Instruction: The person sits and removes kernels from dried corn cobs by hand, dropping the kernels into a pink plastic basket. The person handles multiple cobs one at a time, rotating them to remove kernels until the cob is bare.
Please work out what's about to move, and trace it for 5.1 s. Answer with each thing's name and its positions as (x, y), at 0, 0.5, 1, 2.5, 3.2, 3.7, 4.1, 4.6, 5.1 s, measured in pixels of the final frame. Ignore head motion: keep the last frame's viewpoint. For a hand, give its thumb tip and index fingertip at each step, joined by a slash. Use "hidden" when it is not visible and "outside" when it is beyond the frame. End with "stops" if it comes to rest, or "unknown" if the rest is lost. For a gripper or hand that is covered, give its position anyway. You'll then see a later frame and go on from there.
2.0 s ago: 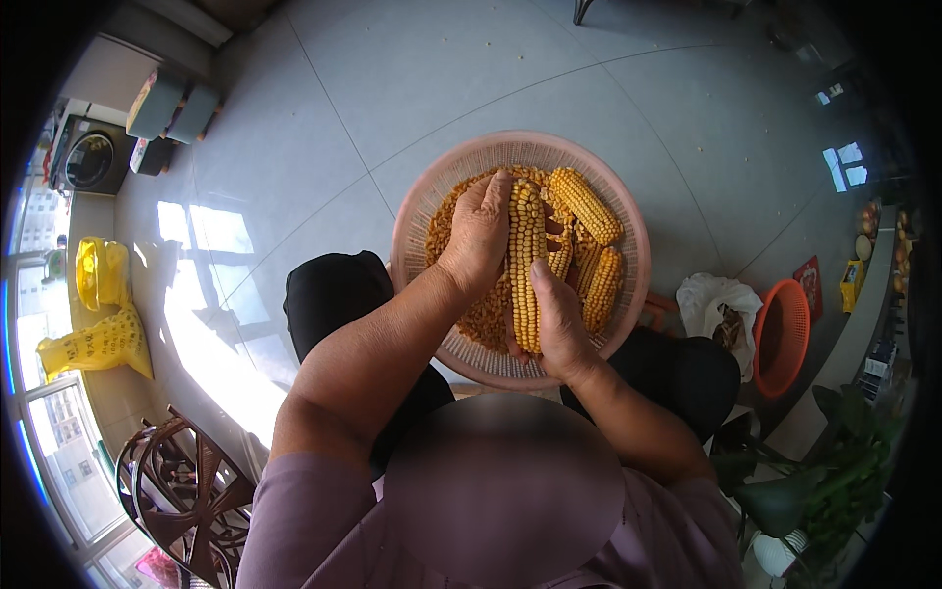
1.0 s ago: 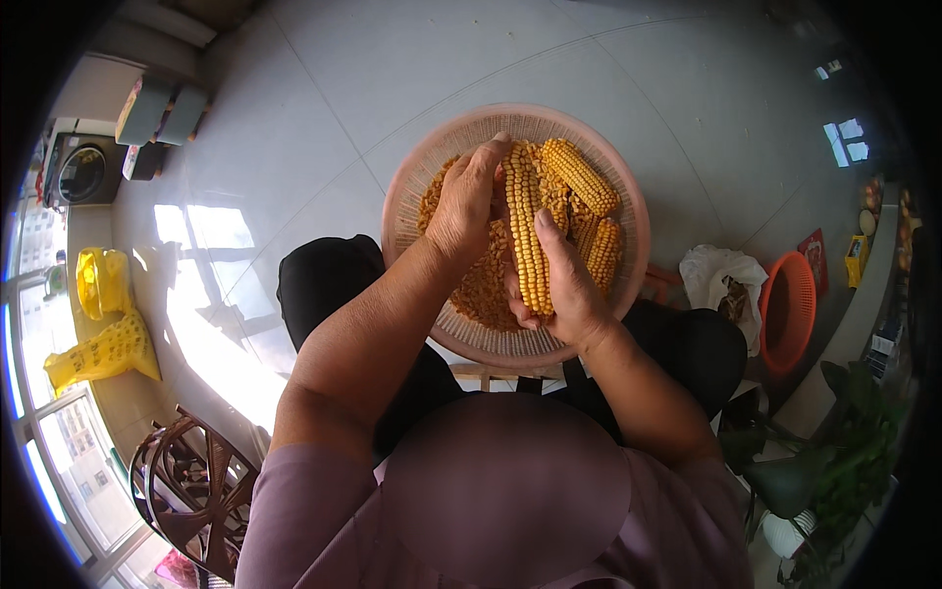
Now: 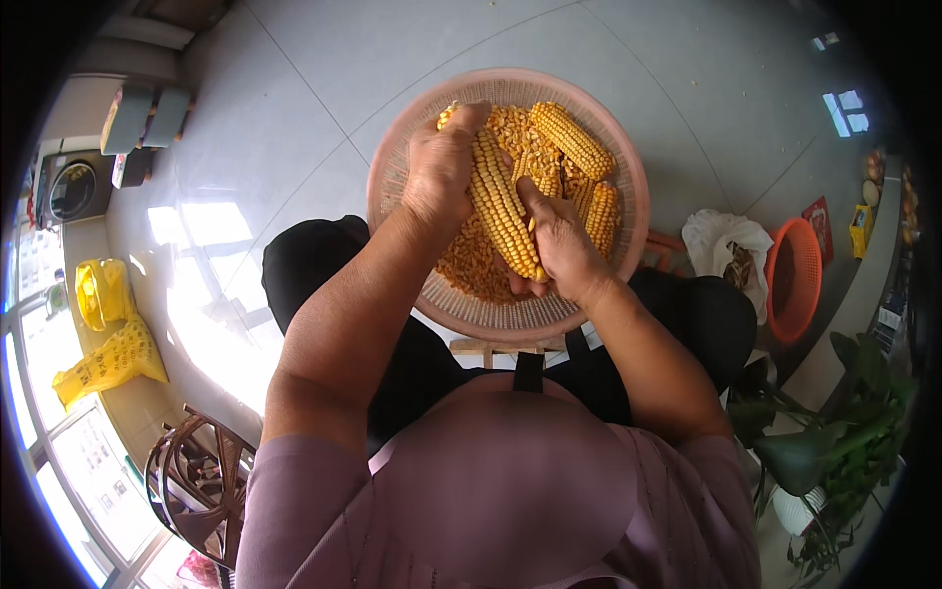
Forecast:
partly shelled dried corn cob: (496, 193) (492, 185) (500, 202) (519, 235) (507, 212) (477, 188) (477, 185) (484, 191) (497, 202)
left hand: (482, 106)/(488, 111) (478, 96)/(488, 103) (493, 110)/(502, 117) (506, 128)/(541, 164) (478, 104)/(503, 134) (433, 93)/(458, 122) (432, 85)/(457, 116) (439, 89)/(464, 118) (467, 103)/(505, 133)
right hand: (527, 179)/(501, 228) (517, 166)/(483, 193) (525, 156)/(481, 201) (539, 147)/(488, 167) (544, 143)/(496, 156) (509, 176)/(487, 213) (530, 154)/(485, 200) (515, 170)/(511, 229) (515, 164)/(477, 186)

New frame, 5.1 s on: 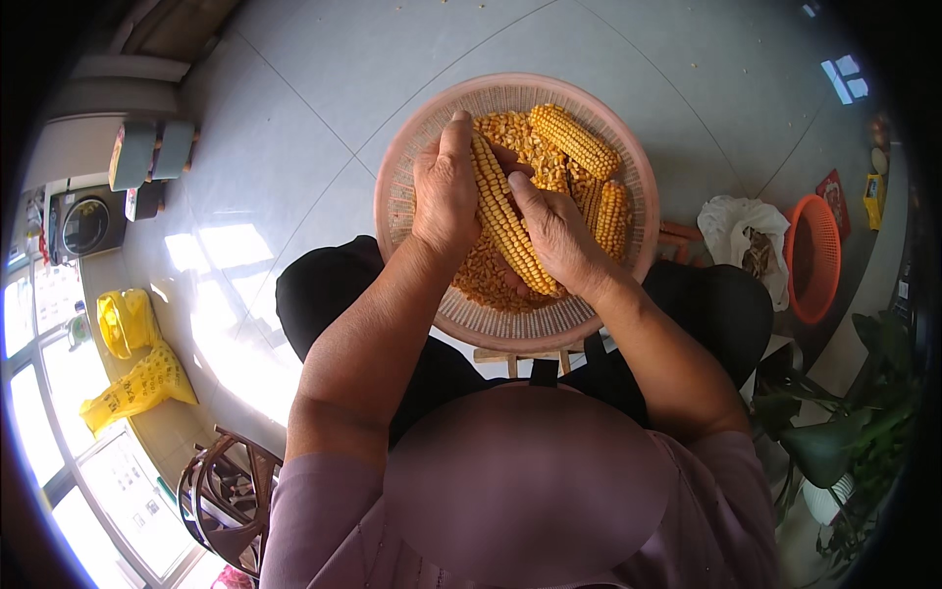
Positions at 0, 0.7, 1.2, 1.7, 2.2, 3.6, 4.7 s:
partly shelled dried corn cob: (500, 214) (513, 226) (519, 233) (523, 246) (530, 249) (488, 191) (508, 203)
left hand: (458, 117)/(502, 143) (476, 121)/(519, 153) (484, 130)/(528, 160) (495, 134)/(538, 167) (502, 145)/(540, 168) (443, 111)/(487, 117) (459, 119)/(497, 135)
right hand: (514, 174)/(481, 199) (516, 168)/(479, 210) (515, 168)/(479, 195) (522, 163)/(483, 189) (532, 154)/(487, 187) (492, 195)/(491, 214) (522, 190)/(492, 230)

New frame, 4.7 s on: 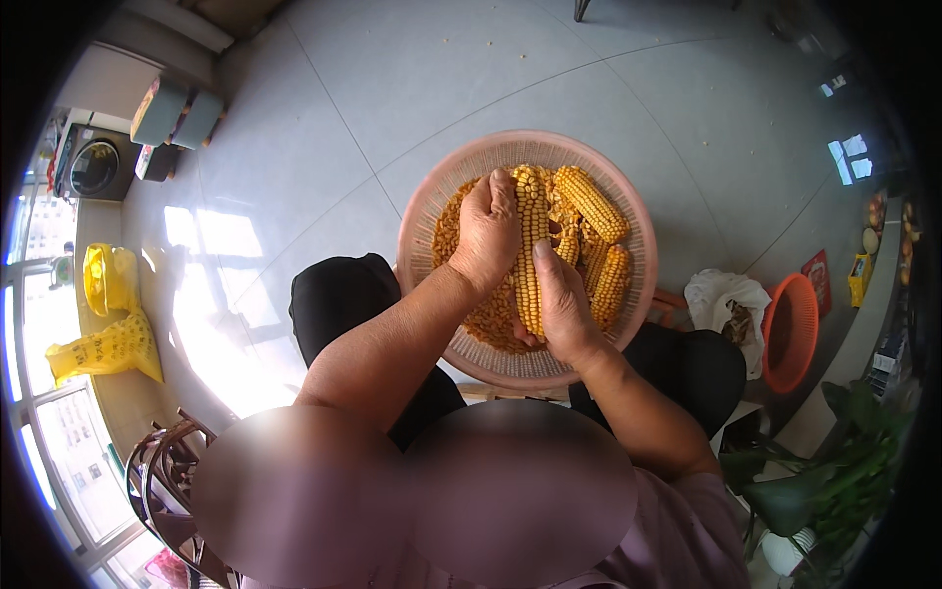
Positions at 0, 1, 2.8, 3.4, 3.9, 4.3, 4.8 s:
partly shelled dried corn cob: (530, 250) (541, 251) (536, 249) (521, 262) (542, 239) (550, 227) (547, 224)
left hand: (501, 165)/(528, 187) (506, 175)/(524, 180) (502, 158)/(548, 173) (513, 160)/(536, 188) (535, 185)/(547, 192) (535, 190)/(560, 203) (525, 185)/(545, 196)
right hand: (548, 242)/(511, 272) (559, 240)/(520, 273) (553, 257)/(517, 263) (531, 271)/(508, 266) (564, 238)/(523, 245) (578, 213)/(533, 211) (579, 204)/(530, 205)

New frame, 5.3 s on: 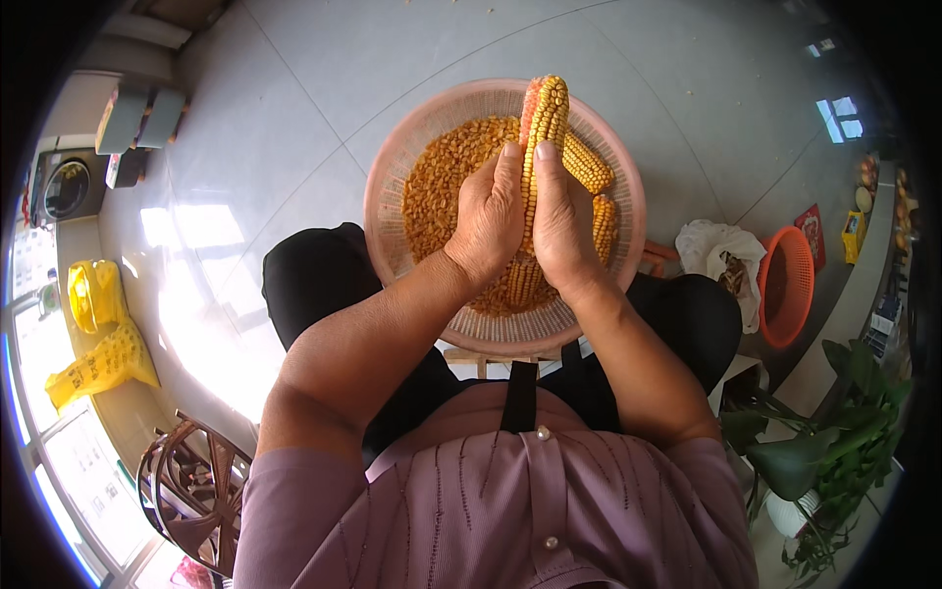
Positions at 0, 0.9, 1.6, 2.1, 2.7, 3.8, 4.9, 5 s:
partly shelled dried corn cob: (537, 159) (543, 173) (480, 176) (490, 185) (487, 184) (479, 174) (501, 226) (502, 229)
left hand: (505, 143)/(535, 161) (521, 150)/(532, 173) (472, 102)/(487, 111) (472, 97)/(483, 111) (469, 97)/(482, 114) (460, 99)/(476, 114) (487, 121)/(506, 143) (485, 122)/(506, 144)
right hand: (554, 142)/(508, 162) (576, 140)/(523, 147) (502, 180)/(473, 212) (523, 163)/(484, 210) (515, 169)/(476, 196) (493, 179)/(481, 218) (507, 178)/(472, 203) (512, 177)/(471, 204)

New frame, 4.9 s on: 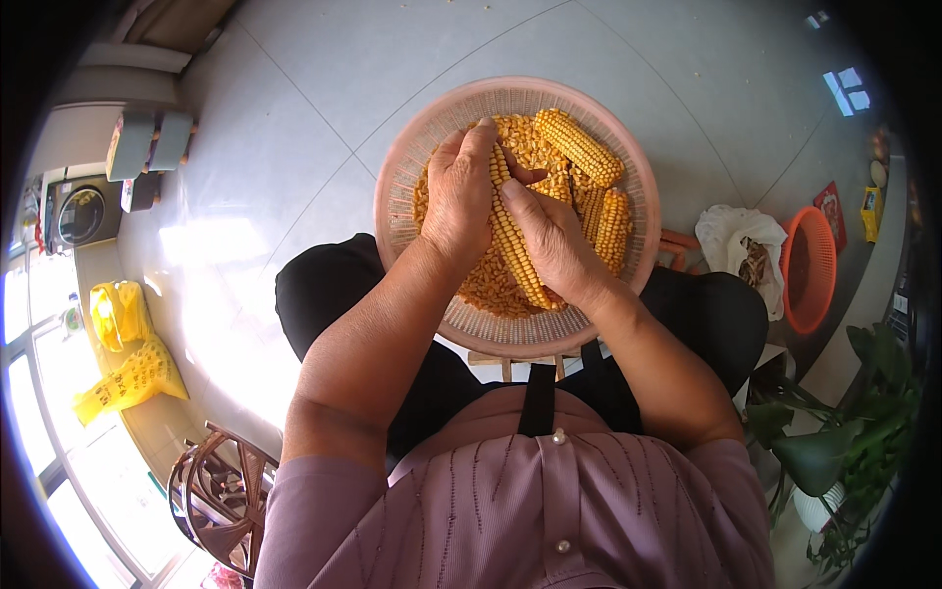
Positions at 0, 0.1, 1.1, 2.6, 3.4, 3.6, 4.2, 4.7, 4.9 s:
partly shelled dried corn cob: (511, 230) (511, 232) (526, 248) (538, 260) (537, 266) (536, 263) (529, 254) (521, 256) (528, 267)
left hand: (486, 124)/(509, 145) (485, 125)/(509, 145) (503, 136)/(533, 163) (517, 149)/(539, 144) (518, 156)/(549, 150) (519, 156)/(544, 149) (523, 160)/(552, 182) (503, 149)/(550, 199) (503, 152)/(555, 213)
right hand: (512, 180)/(480, 208) (517, 179)/(480, 209) (526, 171)/(488, 191) (542, 159)/(504, 178) (534, 180)/(510, 172) (541, 186)/(513, 179) (561, 150)/(521, 151) (523, 173)/(511, 172) (526, 170)/(518, 182)

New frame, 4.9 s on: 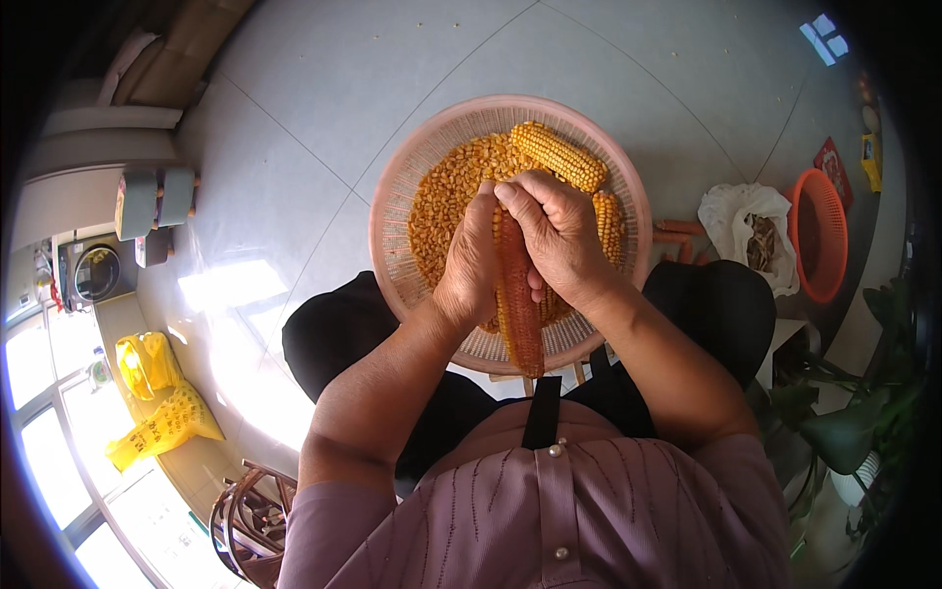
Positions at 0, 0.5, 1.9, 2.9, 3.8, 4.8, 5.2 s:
partly shelled dried corn cob: (517, 289) (509, 277) (487, 246) (488, 224) (494, 211) (496, 216) (501, 215)
left hand: (476, 179)/(539, 230) (476, 177)/(534, 199) (434, 156)/(485, 157) (430, 148)/(480, 162) (434, 169)/(465, 153) (454, 187)/(467, 161) (460, 178)/(472, 160)
right hand: (498, 194)/(494, 206) (515, 179)/(497, 198) (494, 209)/(495, 186) (490, 225)/(482, 228) (497, 221)/(497, 231) (494, 229)/(518, 250) (500, 223)/(503, 235)

